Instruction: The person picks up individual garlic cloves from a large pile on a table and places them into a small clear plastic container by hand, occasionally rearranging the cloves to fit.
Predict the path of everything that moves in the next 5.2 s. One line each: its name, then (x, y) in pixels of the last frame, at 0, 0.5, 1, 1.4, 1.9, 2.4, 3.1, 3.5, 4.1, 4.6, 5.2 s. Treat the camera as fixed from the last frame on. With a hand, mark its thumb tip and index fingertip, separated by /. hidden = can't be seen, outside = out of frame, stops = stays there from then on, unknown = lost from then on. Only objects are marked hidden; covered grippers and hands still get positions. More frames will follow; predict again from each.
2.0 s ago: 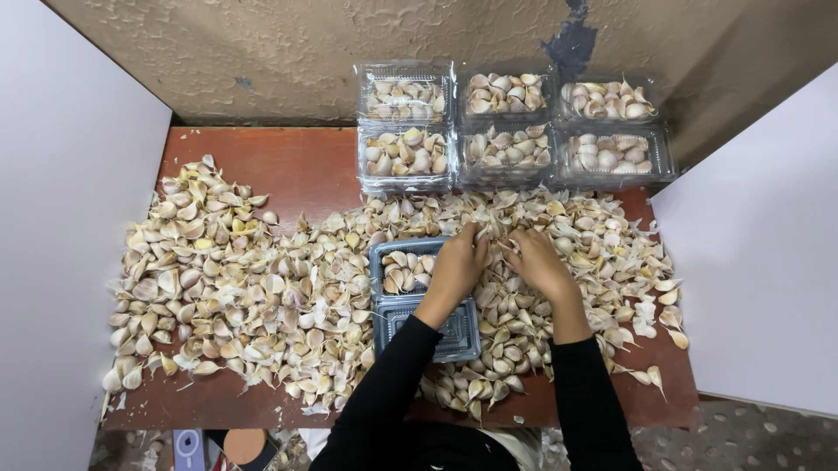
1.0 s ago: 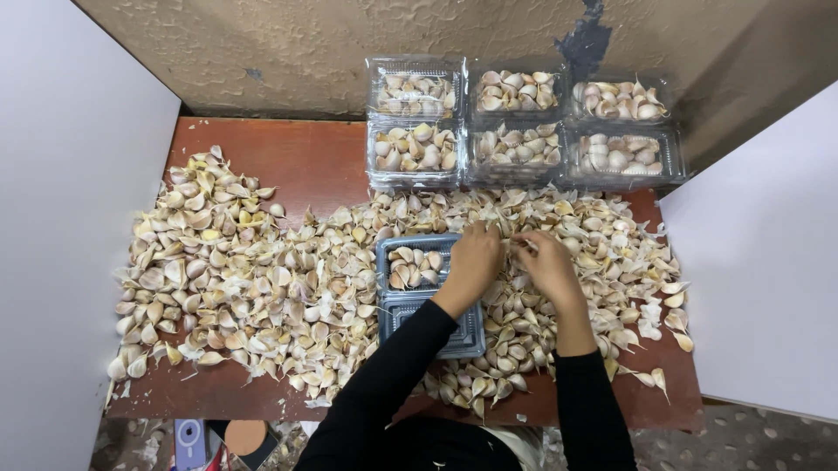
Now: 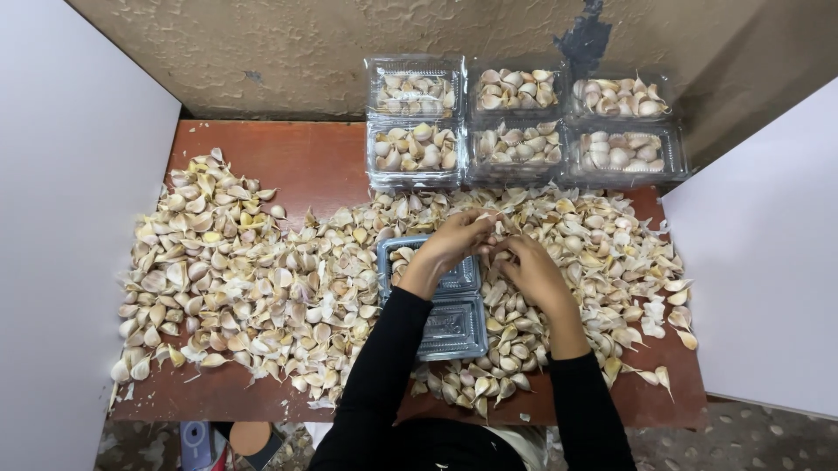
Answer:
few garlic cloves: (503, 251) (521, 239) (468, 249) (451, 257) (453, 266) (452, 266) (440, 266) (440, 266) (440, 266) hidden hidden
left hand: (495, 221)/(498, 220) (420, 230)/(431, 219) (443, 260)/(448, 234) (430, 266)/(444, 235) (445, 273)/(448, 248) (437, 265)/(445, 235) (424, 261)/(424, 227) (401, 259)/(405, 233) (312, 251)/(322, 231) (349, 309)/(337, 280) (305, 264)/(304, 248)
right hand: (499, 268)/(496, 254) (515, 240)/(516, 229) (457, 250)/(459, 240) (447, 262)/(449, 243) (452, 271)/(447, 255) (457, 269)/(451, 264) (450, 277)/(438, 256) (460, 260)/(450, 242) (441, 255)/(433, 237) (363, 311)/(337, 263) (327, 249)/(320, 230)

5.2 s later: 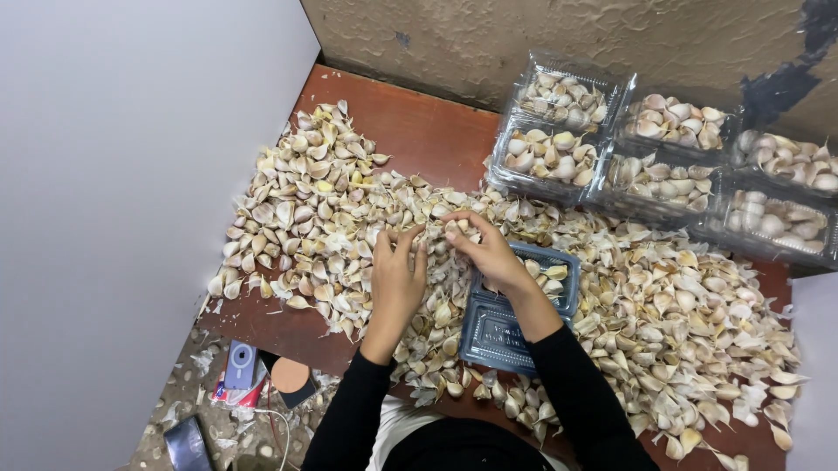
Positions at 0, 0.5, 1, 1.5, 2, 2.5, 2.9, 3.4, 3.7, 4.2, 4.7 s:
small handful of garlic cloves: (461, 230) (466, 248) (458, 254) (459, 256) (463, 255) (451, 259) (457, 256) (453, 265) (451, 253) (454, 258) (494, 255)
left hand: (420, 246)/(423, 230) (424, 261)/(433, 242) (454, 267)/(441, 270) (459, 278)/(449, 275) (450, 266)/(451, 274) (435, 259)/(442, 275) (443, 257)/(453, 273) (441, 261)/(446, 273) (446, 264)/(448, 276) (446, 263)/(449, 276) (423, 265)/(435, 277)
right hand: (445, 238)/(442, 217) (483, 219)/(461, 221) (475, 237)/(457, 231) (474, 236)/(454, 226) (489, 237)/(473, 235) (437, 259)/(436, 239) (468, 237)/(456, 239) (438, 272)/(441, 251) (451, 258)/(452, 262) (451, 267)/(451, 268) (481, 245)/(481, 248)

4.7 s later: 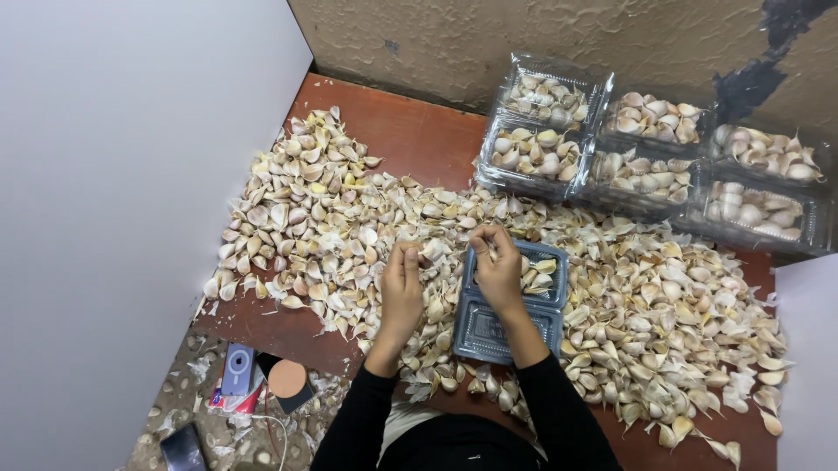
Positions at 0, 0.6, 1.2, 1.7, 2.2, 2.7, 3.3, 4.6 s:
small handful of garlic cloves: (484, 246) (470, 257) (555, 263) (539, 269) hidden hidden hidden hidden
left hand: (415, 255)/(427, 268) (395, 251)/(413, 261) (525, 252)/(529, 245) (533, 257)/(545, 232) (521, 261)/(525, 247) (506, 280)/(529, 253) (525, 264)/(537, 239) (599, 286)/(615, 261)
right hand: (472, 236)/(472, 240) (488, 229)/(456, 232) (587, 243)/(557, 235) (558, 249)/(545, 232) (534, 263)/(538, 236) (531, 266)/(533, 239) (548, 258)/(553, 230) (611, 299)/(629, 252)

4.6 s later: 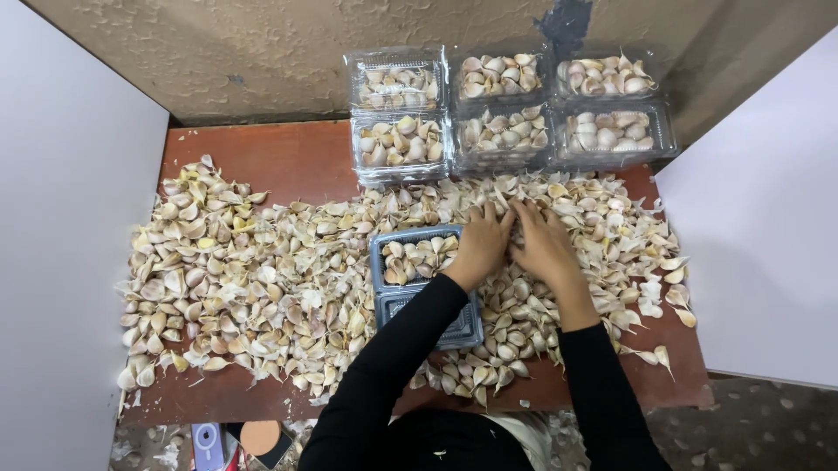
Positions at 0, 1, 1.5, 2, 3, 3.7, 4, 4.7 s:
handful of garlic cloves: hidden (537, 220) (552, 221) (555, 221) (541, 233) (506, 244) (503, 248) (417, 259)
left hand: (501, 245)/(505, 218) (506, 216)/(512, 207) (515, 222)/(514, 203) (501, 214)/(515, 210) (515, 227)/(532, 226) (509, 217)/(521, 220) (505, 223)/(514, 224) (420, 258)/(427, 249)
right hand: (512, 254)/(513, 206) (525, 237)/(521, 221) (592, 203)/(557, 190) (592, 211)/(570, 197) (594, 204)/(568, 192) (583, 215)/(576, 200) (556, 228)/(562, 200) (448, 247)/(436, 230)

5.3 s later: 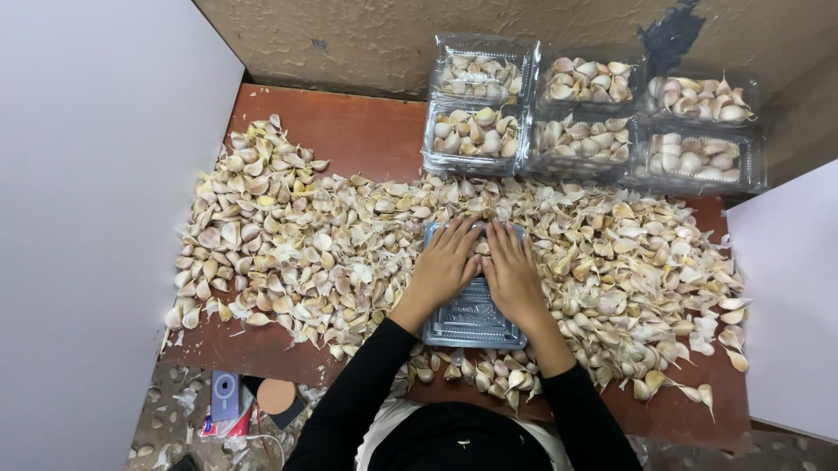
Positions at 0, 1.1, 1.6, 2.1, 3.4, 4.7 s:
clear clamshell container with garlic: (475, 284) (475, 284) (475, 284) (476, 284) (474, 287) (484, 92)
left hand: (479, 259)/(482, 228) (437, 236)/(440, 229) (444, 234)/(442, 228) (447, 232)/(446, 227) (434, 274)/(426, 267) (437, 87)/(435, 61)
right hand: (484, 257)/(487, 228) (512, 236)/(517, 228) (506, 241)/(514, 239) (506, 231)/(516, 231) (530, 257)/(527, 242) (538, 101)/(533, 65)

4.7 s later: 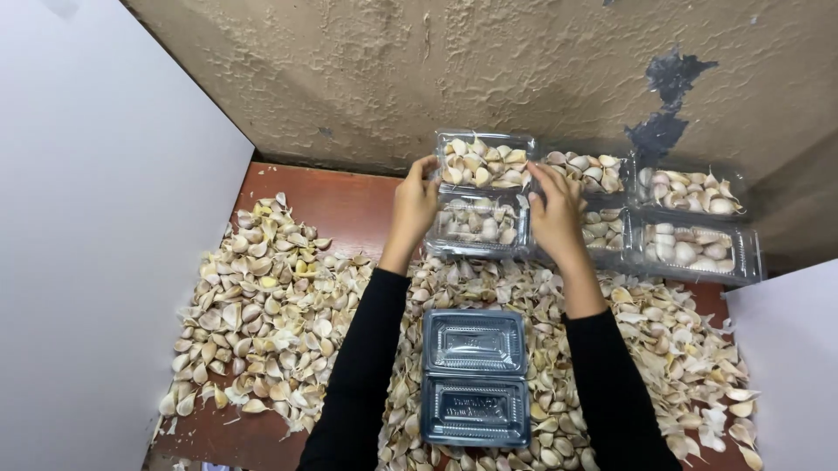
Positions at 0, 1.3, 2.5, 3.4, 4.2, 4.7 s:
empty clear clamshell container: (475, 374) (475, 374) (475, 379) (472, 378) (358, 283) (335, 218)
left hand: (437, 183)/(435, 161) (460, 305)/(454, 307) (467, 322)/(457, 324) (461, 330)/(458, 327) (321, 296)/(327, 301) (336, 245)/(336, 242)
right hand: (533, 199)/(528, 167) (486, 317)/(483, 311) (479, 323)/(486, 324) (497, 312)/(496, 321) (518, 314)/(493, 321) (513, 310)/(490, 318)

